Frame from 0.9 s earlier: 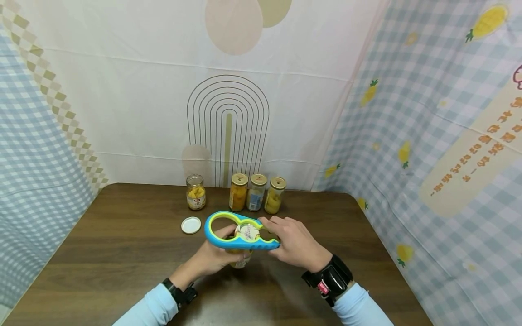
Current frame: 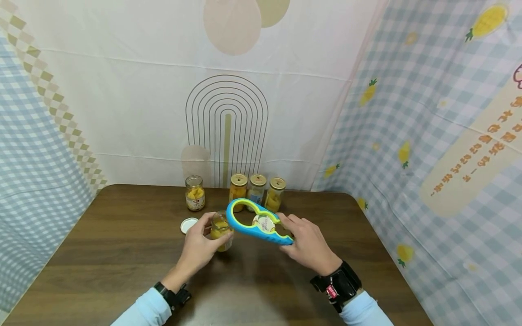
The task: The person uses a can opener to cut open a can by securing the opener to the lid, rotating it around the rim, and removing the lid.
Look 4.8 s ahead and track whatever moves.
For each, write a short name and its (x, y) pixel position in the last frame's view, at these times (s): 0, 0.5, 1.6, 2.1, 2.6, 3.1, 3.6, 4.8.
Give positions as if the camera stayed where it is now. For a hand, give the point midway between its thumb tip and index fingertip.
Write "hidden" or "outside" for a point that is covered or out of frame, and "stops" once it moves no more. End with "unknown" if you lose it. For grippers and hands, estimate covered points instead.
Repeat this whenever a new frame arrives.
small glass jar of yellow fruit: (221, 233) (212, 227) (216, 207) (218, 198) stops
left hand: (230, 225) (219, 221) (219, 198) (220, 190) (220, 188) (220, 190) (219, 200) (240, 245)

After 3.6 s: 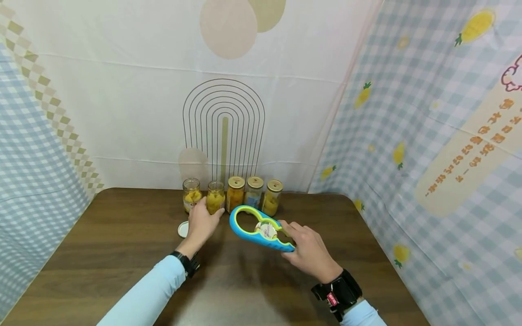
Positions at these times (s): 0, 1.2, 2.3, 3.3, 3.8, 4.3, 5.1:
blue and green jar opener: (260, 228) (256, 227) (245, 234) (249, 232) (258, 227) (261, 224) (263, 223)
white printed jar lid: (266, 230) (261, 229) (252, 236) (244, 233) (225, 240) (219, 242) (216, 240)
left hand: (217, 202) (238, 247) (252, 229) (247, 236) (234, 240) (226, 243) (220, 244)
right hand: (281, 236) (277, 234) (266, 238) (270, 236) (278, 234) (281, 232) (282, 231)

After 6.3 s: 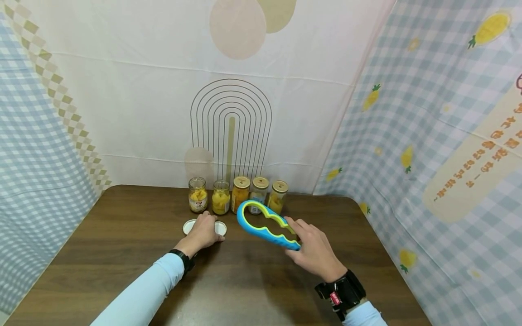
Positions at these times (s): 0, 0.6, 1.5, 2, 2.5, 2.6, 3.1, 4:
blue and green jar opener: (267, 225) (272, 224) (273, 223) (274, 221) (276, 221) stops
left hand: (223, 229) (221, 232) (227, 238) (235, 212) (242, 193) (243, 191) (243, 186) (245, 187)

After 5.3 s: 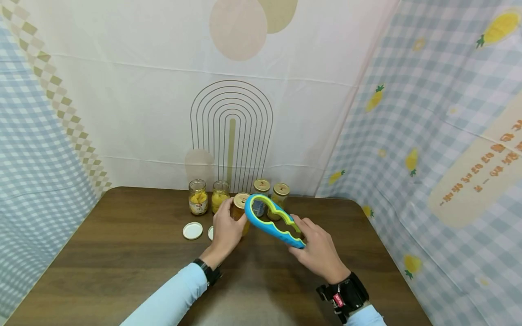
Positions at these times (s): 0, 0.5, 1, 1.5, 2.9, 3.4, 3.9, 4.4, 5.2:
blue and green jar opener: (273, 221) (261, 220) (248, 220) (247, 221) (245, 225) (246, 231) (248, 232) (259, 222) (275, 220)
tall glass jar of orange fruit: (241, 213) (240, 235) (243, 243) (242, 243) (243, 249) (245, 256) (246, 259) (237, 249) (232, 232)
gold jar lid with white underside: (241, 200) (244, 217) (251, 222) (250, 223) (251, 227) (254, 232) (255, 233) (266, 225) (280, 222)
left hand: (246, 203) (247, 223) (253, 225) (253, 226) (253, 231) (256, 239) (256, 242) (247, 233) (237, 218)
right hand: (292, 230) (281, 228) (271, 226) (270, 227) (266, 230) (269, 231) (270, 232) (279, 229) (296, 229)

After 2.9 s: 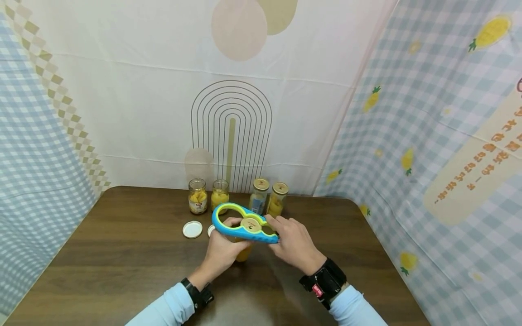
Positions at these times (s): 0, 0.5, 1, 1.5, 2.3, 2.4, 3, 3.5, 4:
blue and green jar opener: (245, 224) (247, 229) (248, 230) (259, 221) (275, 219) (275, 219) (276, 219) (274, 220) (272, 221)
tall glass jar of orange fruit: (244, 246) (246, 253) (248, 257) (238, 247) (233, 231) (234, 227) (239, 213) (240, 201) (242, 197)
gold jar lid with white underside: (251, 225) (254, 230) (255, 231) (266, 223) (280, 221) (280, 221) (281, 221) (279, 223) (277, 224)
left hand: (253, 229) (256, 237) (257, 240) (247, 231) (237, 217) (237, 213) (242, 200) (244, 192) (245, 203)
right hand: (266, 228) (269, 229) (270, 230) (279, 227) (295, 227) (296, 227) (296, 227) (294, 228) (290, 229)

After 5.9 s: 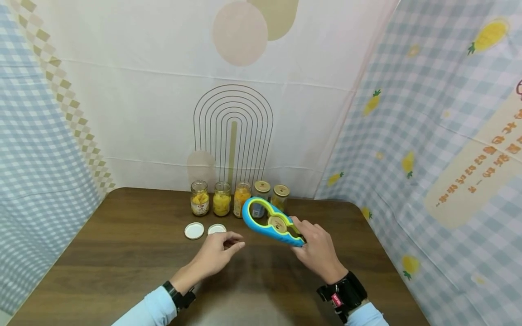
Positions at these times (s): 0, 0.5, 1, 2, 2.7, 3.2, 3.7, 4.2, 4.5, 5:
blue and green jar opener: (272, 222) (262, 226) (257, 229) (263, 224) (283, 222) stops
gold jar lid with white underside: (277, 224) (267, 228) (263, 232) (258, 228) (236, 248) (236, 245) (240, 245) (239, 238) (239, 234) (239, 233)
left hand: (247, 241) (261, 229) (264, 226) (263, 229) (244, 249) (243, 246) (246, 248) (245, 240) (245, 235) (245, 235)
right hand: (290, 229) (282, 231) (278, 233) (283, 230) (302, 230) stops

